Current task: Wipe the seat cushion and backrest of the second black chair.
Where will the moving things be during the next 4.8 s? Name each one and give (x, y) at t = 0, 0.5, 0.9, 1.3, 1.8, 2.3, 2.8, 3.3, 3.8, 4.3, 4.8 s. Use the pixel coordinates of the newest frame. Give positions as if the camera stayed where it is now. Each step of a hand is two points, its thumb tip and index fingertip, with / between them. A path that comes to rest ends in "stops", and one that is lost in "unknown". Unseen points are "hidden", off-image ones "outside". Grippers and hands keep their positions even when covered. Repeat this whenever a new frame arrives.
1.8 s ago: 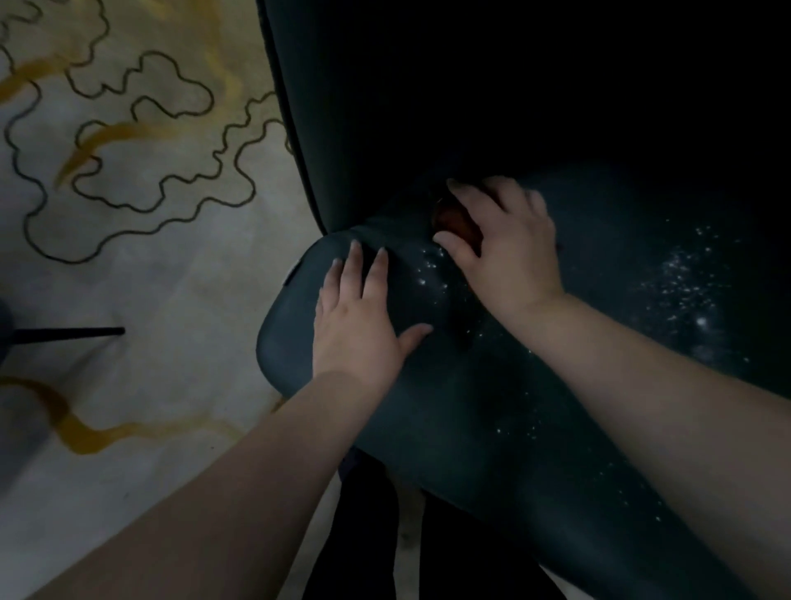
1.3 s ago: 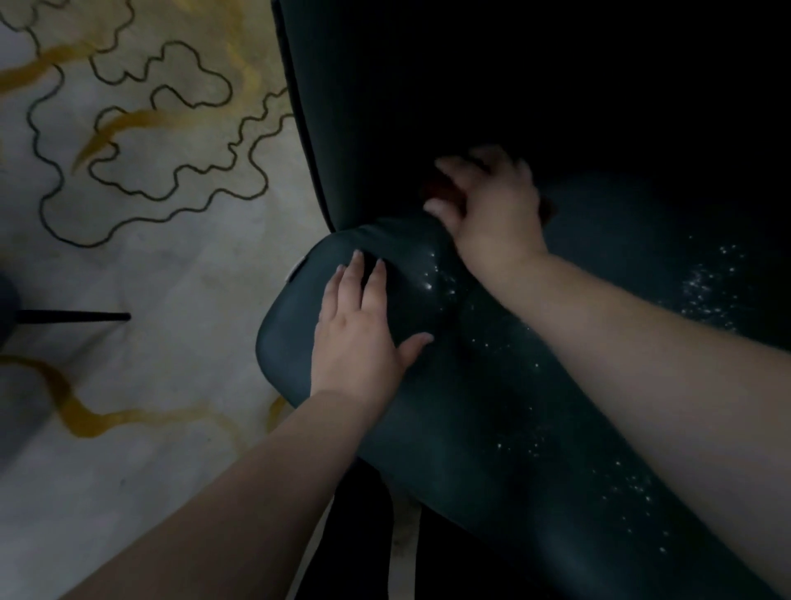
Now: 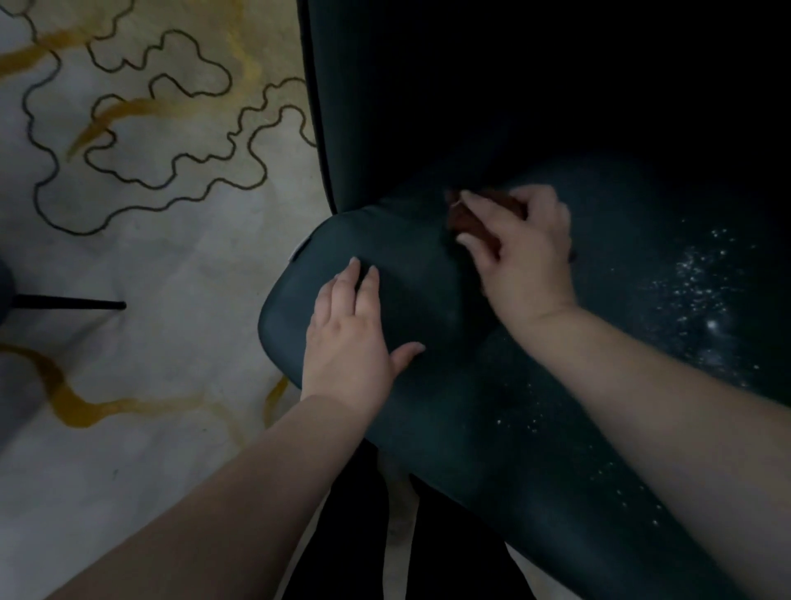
reddish-brown cleaning cloth: (482, 216) (528, 250) (607, 237) (622, 241) (655, 241) (686, 222) (685, 254) (720, 279) (733, 303) (747, 330) outside
left hand: (422, 338)/(367, 259) (440, 338)/(408, 262) (491, 321)/(469, 241) (526, 299)/(507, 221) (582, 278)/(573, 191) (604, 282)/(600, 194) (631, 285)/(630, 199) (632, 296)/(641, 210) (628, 295)/(638, 212) (630, 295)/(641, 217) (641, 323)/(655, 253)
right hand: (467, 236)/(466, 194) (509, 273)/(521, 221) (595, 251)/(612, 204) (609, 262)/(619, 213) (641, 260)/(656, 213) (672, 236)/(686, 190) (662, 276)/(681, 223) (698, 300)/(715, 247) (707, 327)/(734, 272) (722, 346)/(743, 300) (774, 351)/outside

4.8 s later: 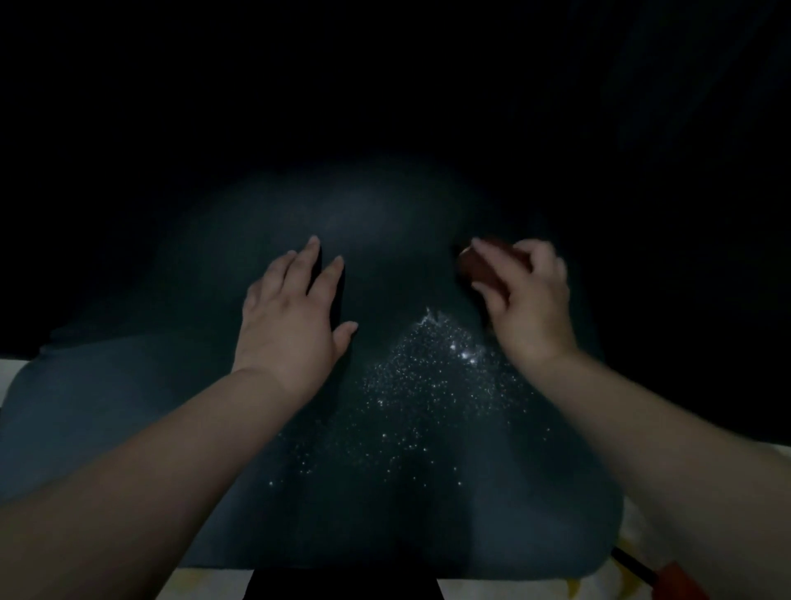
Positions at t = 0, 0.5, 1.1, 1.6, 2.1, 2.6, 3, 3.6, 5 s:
reddish-brown cleaning cloth: (487, 267) (558, 261) (545, 287) (561, 345) (564, 388) (511, 406) (499, 365) (469, 340) (438, 353)
left hand: (354, 321)/(333, 252) (395, 290)/(381, 225) (400, 283)/(386, 220) (388, 297)/(383, 235) (344, 343)/(351, 283) (330, 357)/(335, 296) (320, 362)/(327, 305) (317, 367)/(325, 309) (289, 399)/(305, 339)
right hand: (481, 280)/(479, 236) (552, 264)/(572, 234) (539, 295)/(560, 256) (556, 357)/(575, 318) (555, 391)/(582, 360) (498, 407)/(531, 380) (485, 367)/(521, 338) (462, 347)/(483, 309) (427, 360)/(442, 330)

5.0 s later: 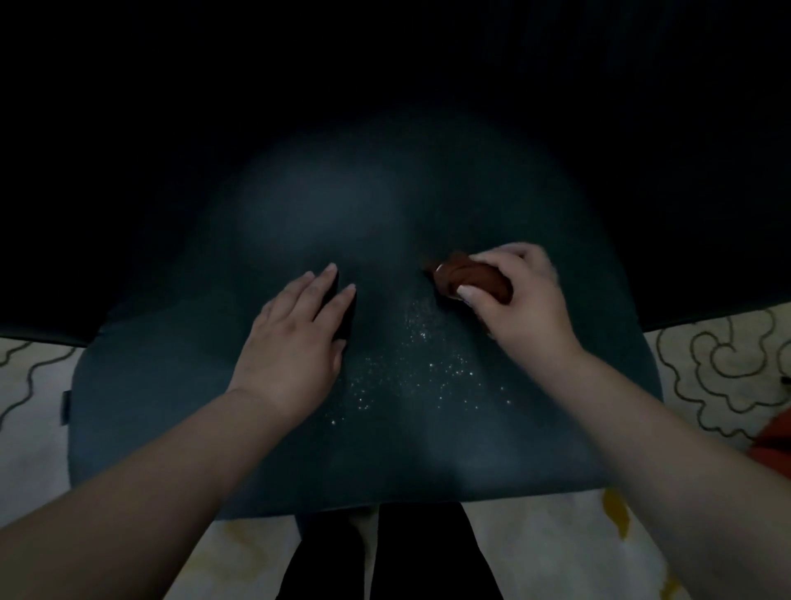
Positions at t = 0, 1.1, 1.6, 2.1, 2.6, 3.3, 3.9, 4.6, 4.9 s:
reddish-brown cleaning cloth: (471, 278) (478, 193) (467, 217) (423, 270) (387, 317) (524, 362) (420, 380) (425, 349) (304, 391)
left hand: (338, 344)/(344, 287) (331, 326)/(337, 282) (331, 321)/(336, 274) (326, 336)/(331, 283) (294, 386)/(300, 327) (298, 382)/(298, 324) (278, 390)/(276, 332) (235, 433)/(222, 374) (209, 445)/(196, 384)
right hand: (462, 286)/(471, 257) (475, 204)/(485, 162) (464, 230)/(468, 190) (424, 291)/(424, 252) (388, 332)/(388, 293) (517, 372)/(532, 338) (411, 388)/(424, 351) (410, 354)/(420, 322) (295, 402)/(305, 363)

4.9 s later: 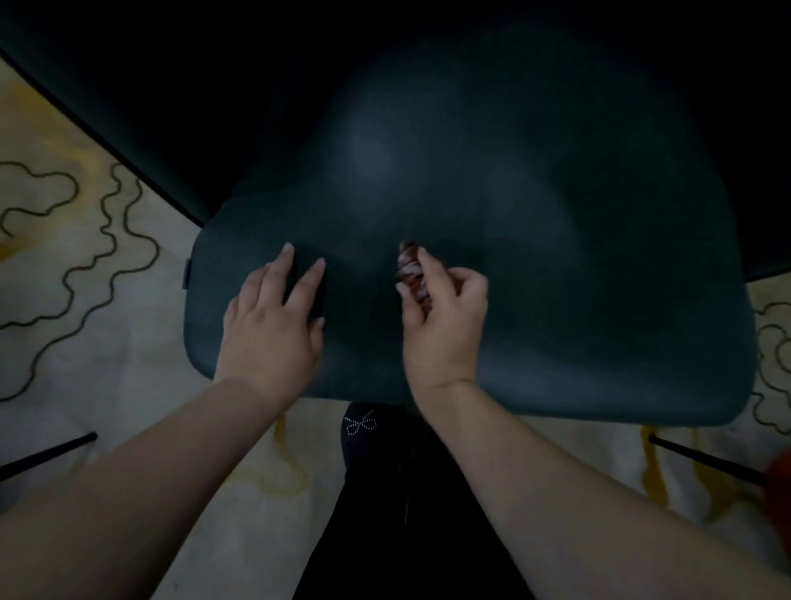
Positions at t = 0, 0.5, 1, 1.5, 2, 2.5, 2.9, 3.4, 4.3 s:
reddish-brown cleaning cloth: (414, 277) (397, 284) (335, 276) (311, 292) (313, 316) (469, 233) (473, 153) outside hidden
left hand: (316, 321)/(311, 261) (299, 326)/(286, 267) (290, 322)/(269, 265) (289, 361)/(234, 289) (283, 364)/(235, 291) (234, 334)/(190, 255) outside unknown
right hand: (405, 287)/(418, 250) (385, 298)/(400, 259) (335, 294)/(335, 248) (322, 319)/(300, 277) (340, 337)/(306, 304) (457, 244)/(449, 188) (433, 146)/(446, 49) unknown

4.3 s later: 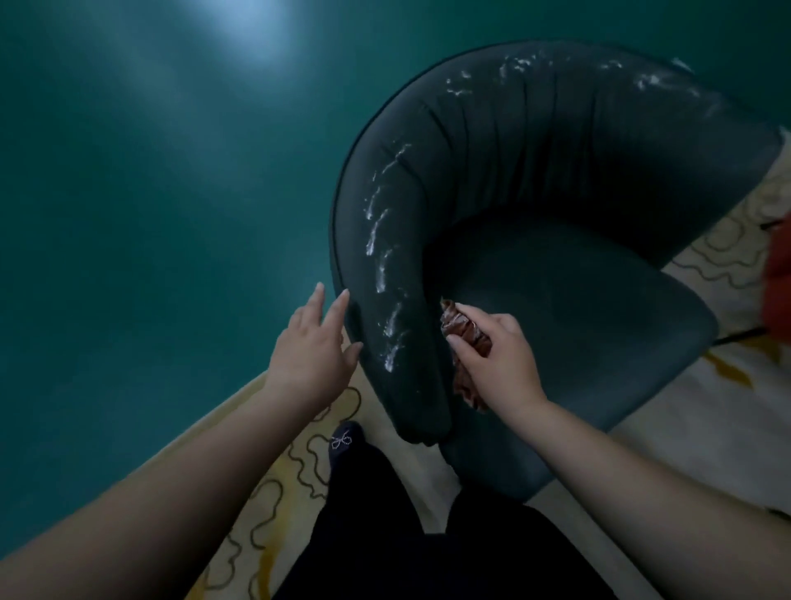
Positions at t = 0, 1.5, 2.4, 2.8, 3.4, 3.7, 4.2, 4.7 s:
reddish-brown cleaning cloth: (463, 338) (416, 381) (393, 356) (428, 331) (412, 294) (423, 307) (423, 305) (392, 338)
left hand: (360, 336)/(339, 283) (365, 334)/(344, 258) (362, 327)/(341, 252) (363, 327)/(340, 249) (353, 304)/(331, 237) stops
right hand: (452, 336)/(456, 304) (403, 379)/(415, 350) (382, 366)/(380, 338) (421, 314)/(431, 299) (397, 288)/(405, 270) (414, 295)/(425, 277) (410, 297)/(418, 277) (381, 343)/(388, 315)

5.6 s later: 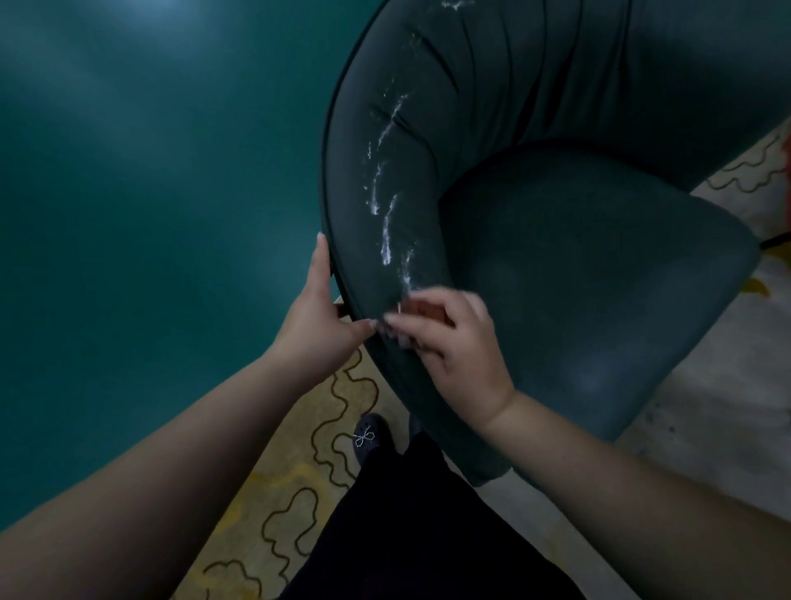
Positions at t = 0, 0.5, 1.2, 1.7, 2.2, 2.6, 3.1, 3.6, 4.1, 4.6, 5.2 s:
reddish-brown cleaning cloth: (417, 320) (398, 251) (402, 275) (374, 239) (366, 199) (387, 257) (414, 362) (412, 313) (402, 239) (397, 160) (409, 101)
left hand: (381, 323)/(321, 229) (370, 317)/(316, 213) (366, 295)/(315, 177) (366, 294)/(313, 179) (360, 267)/(315, 160) (362, 269)/(316, 162) (350, 276)/(314, 191) (346, 254)/(315, 173) (345, 191)/(323, 104) (367, 128)/(343, 54) (361, 137)/(351, 57)
right hand: (416, 329)/(392, 313) (389, 264)/(373, 244) (396, 288)/(376, 269) (363, 249)/(351, 235) (357, 207)/(348, 194) (380, 260)/(368, 241) (402, 377)/(385, 361) (394, 326)/(385, 303) (388, 246)/(387, 216) (378, 167)/(379, 139) (398, 106)/(397, 80)

